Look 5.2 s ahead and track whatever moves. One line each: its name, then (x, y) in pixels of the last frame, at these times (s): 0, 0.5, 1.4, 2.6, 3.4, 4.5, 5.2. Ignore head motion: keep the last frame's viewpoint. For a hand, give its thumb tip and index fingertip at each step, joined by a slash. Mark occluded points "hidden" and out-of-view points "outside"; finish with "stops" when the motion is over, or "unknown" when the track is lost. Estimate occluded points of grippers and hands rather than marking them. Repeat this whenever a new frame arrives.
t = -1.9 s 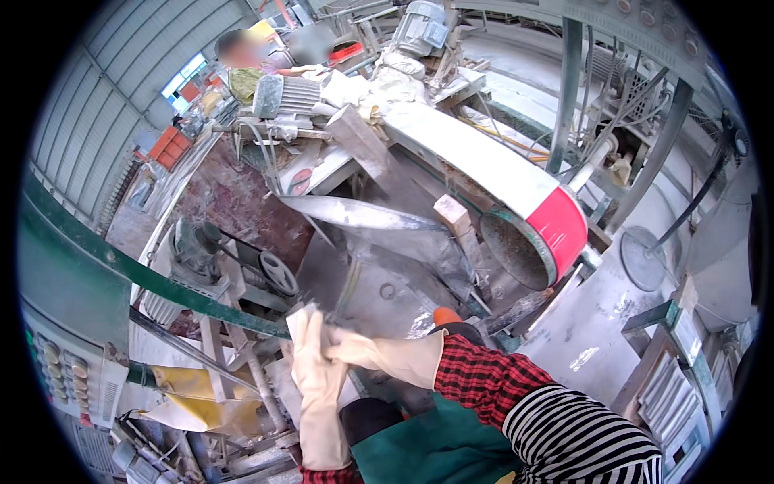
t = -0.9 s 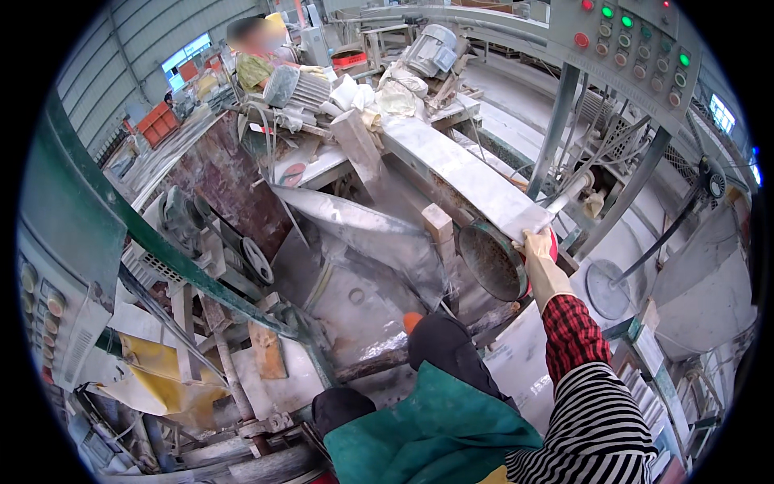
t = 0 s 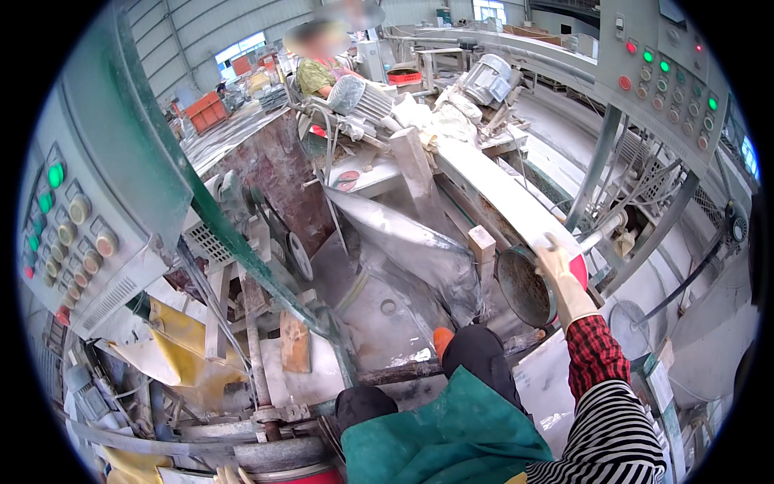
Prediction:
small white stone tile: (560, 247) (542, 235) stops
left hand: (240, 474)/(226, 470) (232, 468)/(223, 466) (239, 470)/(230, 469) (248, 470)/(239, 467) (256, 469)/(244, 465) (273, 469)/(252, 461) (286, 468)/(262, 460)
right hand: (534, 246)/(541, 238) (390, 320)/(384, 302) (380, 347)/(371, 333) (376, 344)/(367, 333) stops

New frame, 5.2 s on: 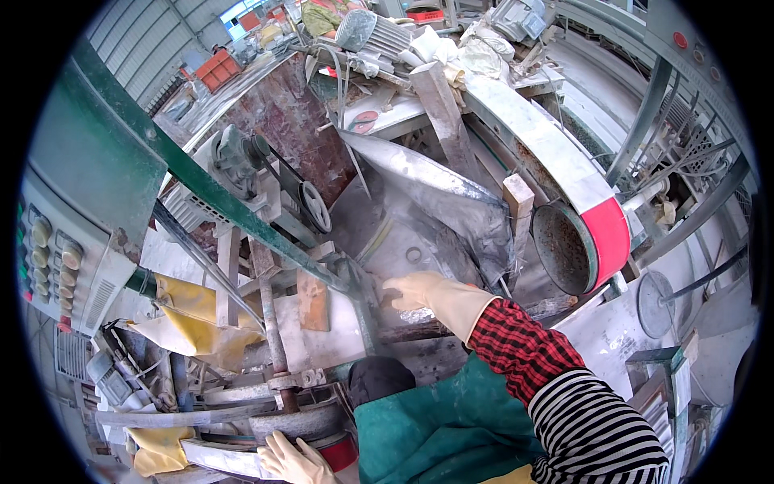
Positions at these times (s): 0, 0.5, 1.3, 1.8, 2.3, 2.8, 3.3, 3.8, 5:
small white stone tile: (253, 465) (253, 465) outside (273, 442) (545, 204) (594, 205) (596, 205) (591, 193) (591, 193)
small white stone tile: hidden hidden (233, 474) (233, 474) (233, 474) hidden hidden hidden (569, 212)
left hand: (298, 442)/(275, 434) (307, 440)/(282, 432) (313, 462)/(284, 460) (284, 463)/(252, 459) (262, 443)/(242, 448) (258, 440)/(241, 444) (265, 440)/(247, 444) (279, 448)/(257, 437) (248, 445)/(231, 438)
right hand: (397, 302)/(388, 286) (399, 301)/(389, 286) (302, 459)/(291, 451) (294, 418)/(288, 408) (533, 207)/(543, 191) (594, 211)/(603, 201) (591, 205)/(588, 211) (403, 249)/(394, 229) (561, 221)/(583, 204)

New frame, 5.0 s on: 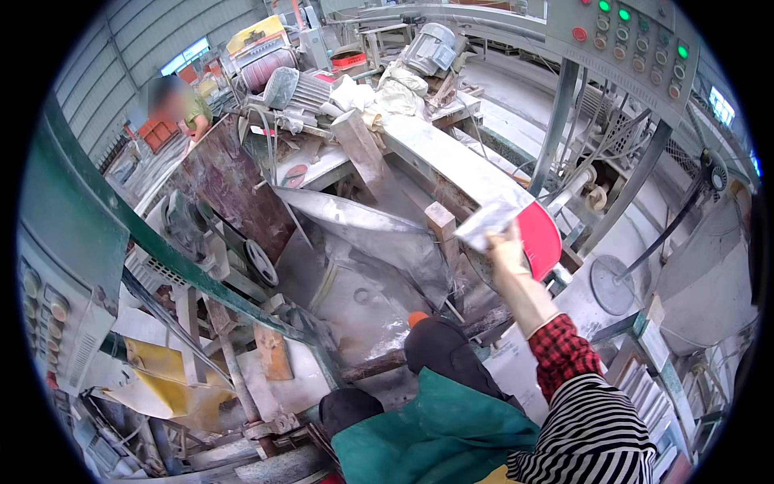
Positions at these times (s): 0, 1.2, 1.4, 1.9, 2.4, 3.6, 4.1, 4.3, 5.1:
small white stone tile: (486, 225) (531, 216) (525, 219) (531, 217) (509, 208) stops
right hand: (487, 235)/(507, 214) (524, 219)/(532, 216) (524, 222)/(534, 219) (504, 219)/(517, 209) (365, 299)/(357, 282) (368, 321)/(360, 311) (368, 326)/(360, 314) stops

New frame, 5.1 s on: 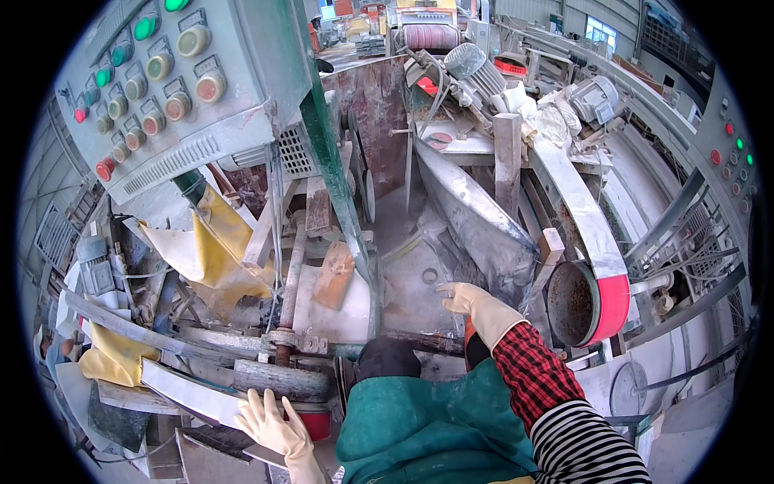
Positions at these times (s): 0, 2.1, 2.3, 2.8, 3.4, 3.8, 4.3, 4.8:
small white stone tile: (235, 413) (233, 400) (269, 383) (492, 243) (610, 274) (606, 273) (606, 265) (606, 265)
small white stone tile: hidden (220, 406) (220, 406) hidden hidden hidden (274, 332) (482, 246)
left hand: (282, 403)/(267, 394) (318, 418)/(298, 408) (305, 410)/(270, 399) (222, 396)/(198, 379) (235, 399)/(210, 382) (245, 401)/(219, 386) (276, 367)/(254, 327) (282, 335)/(271, 307)
right hand: (443, 303)/(439, 289) (275, 403)/(271, 409) (272, 385)/(266, 390) (488, 258)/(485, 249) (604, 280)/(615, 278) (598, 276)/(600, 281) (387, 276)/(387, 261) (474, 255)/(490, 240)

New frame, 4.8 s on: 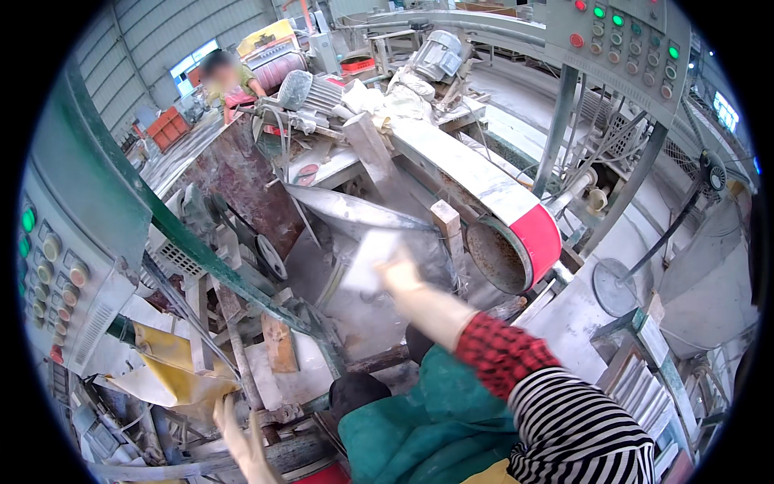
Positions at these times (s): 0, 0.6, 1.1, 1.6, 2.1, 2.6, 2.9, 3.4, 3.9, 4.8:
small white stone tile: (371, 260) (534, 223) (534, 221) (521, 214) (509, 214) stops
left hand: (253, 418)/(231, 399) (236, 482)/(223, 483) (244, 482)/(230, 483) (247, 482)/outside (251, 479)/(236, 483) outside/(244, 483) outside (266, 483)/(248, 483) (271, 483)/(253, 482) (278, 481)/(261, 479)
right hand: (377, 267)/(386, 244) (538, 227)/(548, 215) (535, 236)/(539, 222) (521, 221)/(534, 207) (383, 289)/(376, 272) (383, 304)/(376, 297) stops

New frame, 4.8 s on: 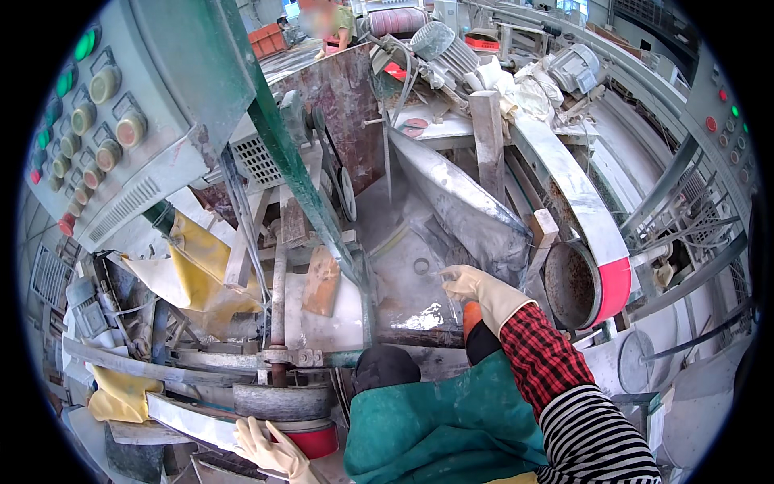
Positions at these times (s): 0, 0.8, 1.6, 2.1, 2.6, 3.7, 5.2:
small white stone tile: (233, 437) (233, 437) (244, 435) (267, 404) (549, 227) (614, 263) (606, 257)
small white stone tile: (193, 425) (193, 425) (193, 425) (193, 425) (193, 425) (193, 425) (620, 277)
left hand: (266, 429)/(250, 422) (278, 431)/(262, 423) (286, 436)/(275, 430) (310, 418)/(265, 397) (230, 418)/(211, 416) (238, 415)/(225, 416) (230, 415)/(212, 410)
right hand: (441, 285)/(436, 275) (440, 286)/(437, 276) (390, 296)/(383, 273) (289, 401)/(278, 389) (547, 245)/(558, 230) (592, 260)/(603, 252) (609, 283)/(623, 278)

